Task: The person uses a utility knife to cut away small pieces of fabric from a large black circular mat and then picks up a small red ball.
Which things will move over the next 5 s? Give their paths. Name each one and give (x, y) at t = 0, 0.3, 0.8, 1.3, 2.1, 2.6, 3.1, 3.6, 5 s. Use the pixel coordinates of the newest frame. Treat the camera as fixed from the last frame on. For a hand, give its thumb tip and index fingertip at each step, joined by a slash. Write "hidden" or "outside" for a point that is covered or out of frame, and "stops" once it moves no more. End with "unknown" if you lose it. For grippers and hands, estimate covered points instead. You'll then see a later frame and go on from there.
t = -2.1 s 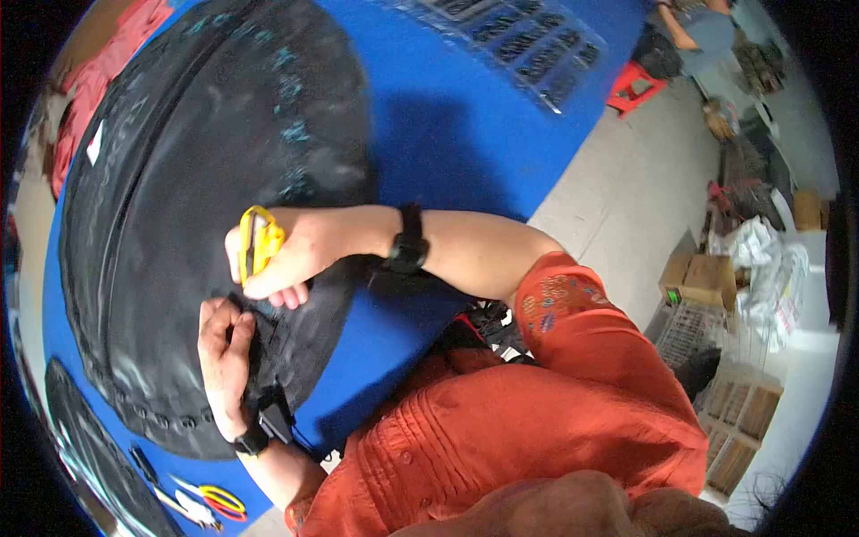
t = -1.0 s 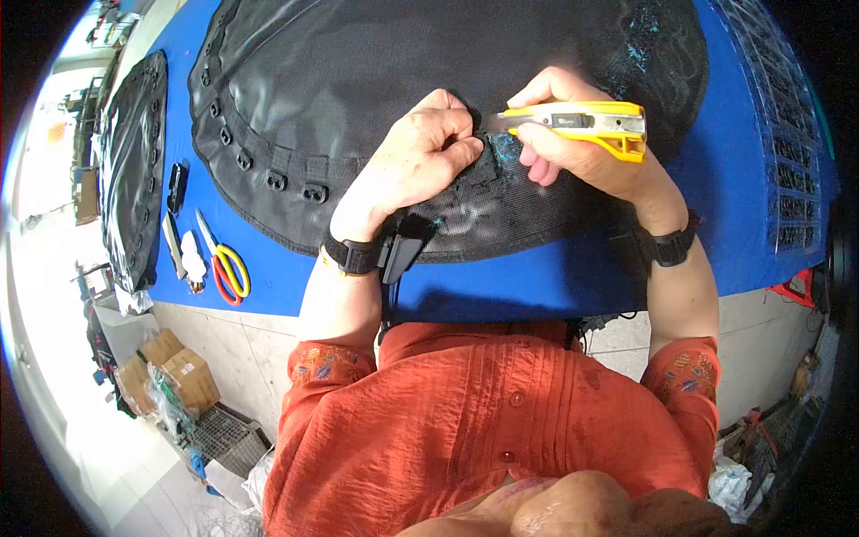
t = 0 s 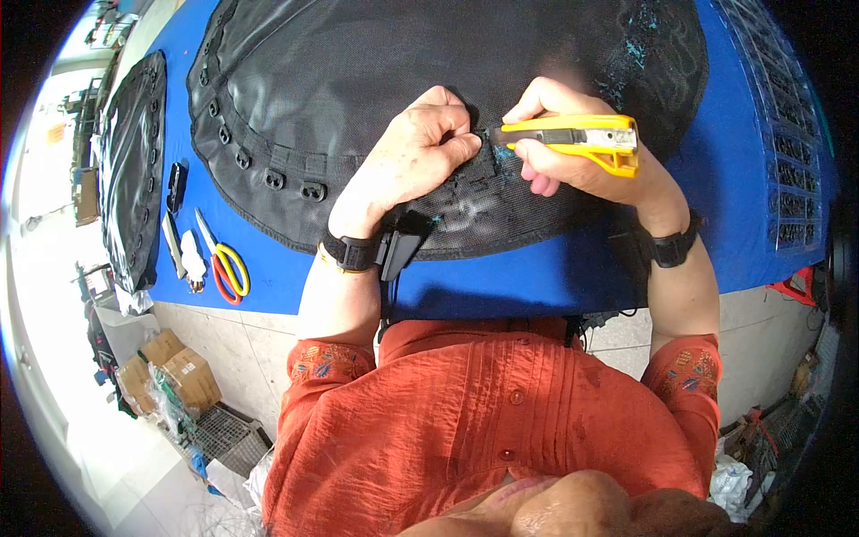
yellow utility knife: (574, 137) (576, 136) (581, 137) (581, 132) (571, 125) (576, 135) (578, 149) (589, 124) (580, 137)
right hand: (525, 152)/(521, 134) (526, 151)/(524, 135) (531, 156)/(526, 140) (534, 167)/(524, 156) (520, 135)/(513, 120) (527, 152)/(520, 136) (535, 191)/(526, 177) (537, 140)/(525, 127) (536, 171)/(524, 159)

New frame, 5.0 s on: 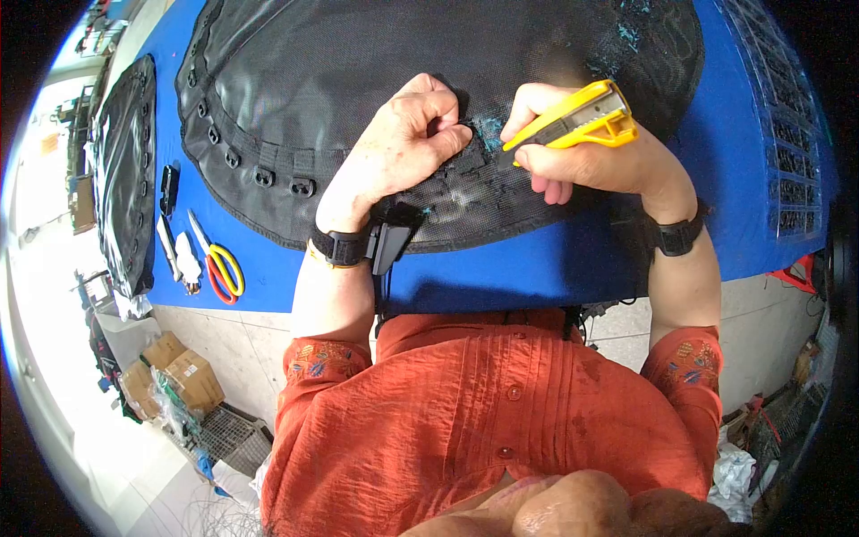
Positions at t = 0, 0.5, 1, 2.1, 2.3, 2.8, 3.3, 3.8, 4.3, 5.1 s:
right hand: (528, 159)/(516, 147) (516, 132)/(507, 113) (515, 130)/(505, 111) (516, 133)/(503, 118) (519, 132)/(505, 119) (527, 153)/(515, 142) (516, 130)/(505, 116) (512, 128)/(503, 110) (515, 135)/(503, 118) (525, 150)/(514, 142)

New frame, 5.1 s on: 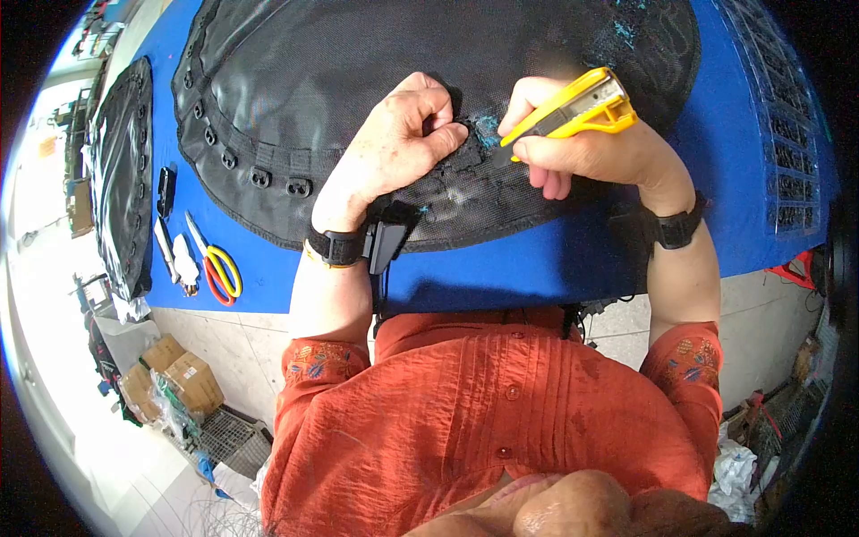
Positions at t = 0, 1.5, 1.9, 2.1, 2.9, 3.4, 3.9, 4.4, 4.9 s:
right hand: (523, 148)/(511, 140) (508, 120)/(496, 104) (510, 126)/(500, 109) (511, 127)/(499, 108) (523, 131)/(509, 118) (511, 127)/(501, 112) (521, 136)/(505, 121) (521, 136)/(504, 122) (527, 144)/(513, 130)

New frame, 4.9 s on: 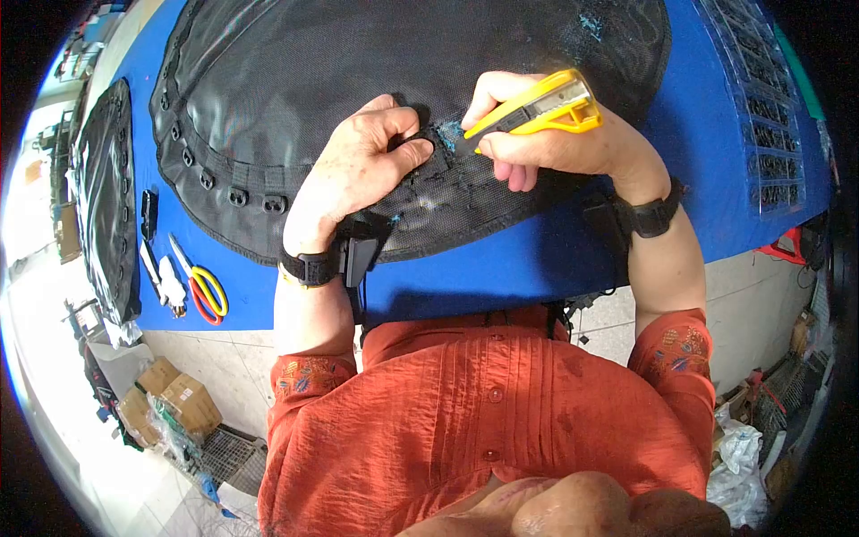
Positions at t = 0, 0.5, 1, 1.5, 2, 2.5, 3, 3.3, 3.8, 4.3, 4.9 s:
yellow utility knife: (537, 110) (538, 108) (528, 108) (521, 108) (519, 106) (515, 104) (514, 104) (515, 104) (515, 105) (537, 104) (522, 109)
right hand: (489, 145)/(474, 133) (488, 145)/(478, 134) (491, 149)/(477, 139) (490, 152)/(480, 140) (491, 153)/(479, 138) (493, 154)/(478, 141) (491, 154)/(480, 140) (492, 156)/(478, 141) (487, 154)/(476, 140) (478, 147)/(477, 137) (470, 132)/(460, 120)

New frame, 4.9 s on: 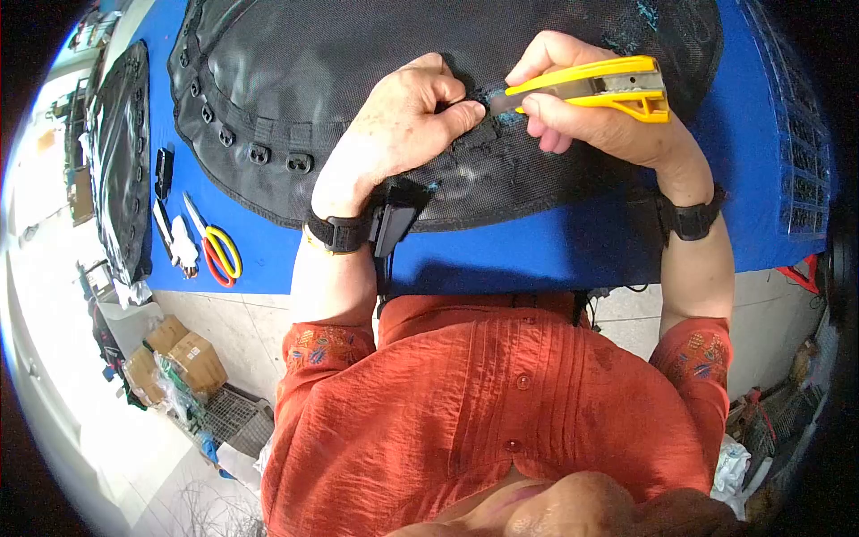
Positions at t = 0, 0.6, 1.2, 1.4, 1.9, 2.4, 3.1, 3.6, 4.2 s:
right hand: (531, 104)/(519, 89) (534, 96)/(516, 86) (527, 104)/(520, 90) (530, 112)/(523, 97) (539, 111)/(526, 97) (545, 125)/(534, 114) (535, 97)/(525, 82) (527, 97)/(518, 83) (537, 108)/(521, 94)

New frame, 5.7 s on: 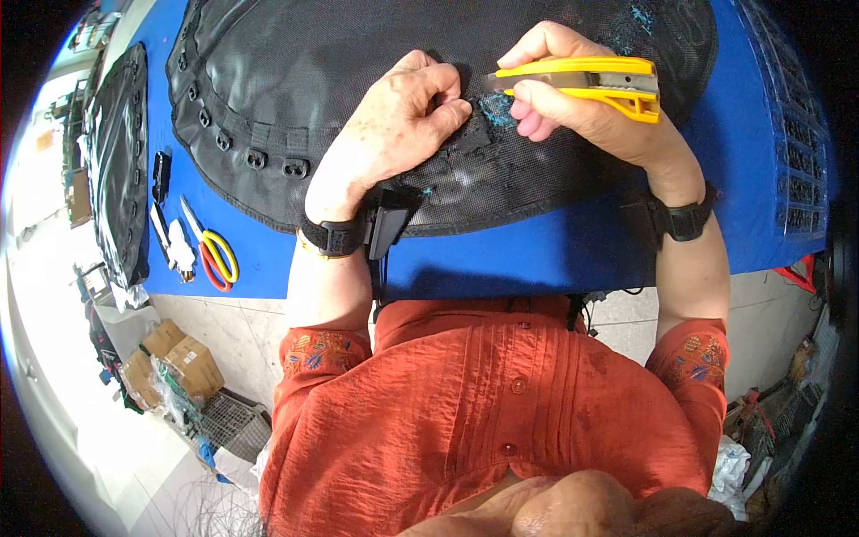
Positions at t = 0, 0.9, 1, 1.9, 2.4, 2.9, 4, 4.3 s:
right hand: (523, 87)/(509, 73) (525, 102)/(512, 89) (526, 102)/(513, 88) (522, 86)/(507, 80) (523, 107)/(509, 92) (536, 89)/(517, 82) (519, 96)/(505, 82) (533, 101)/(517, 96)

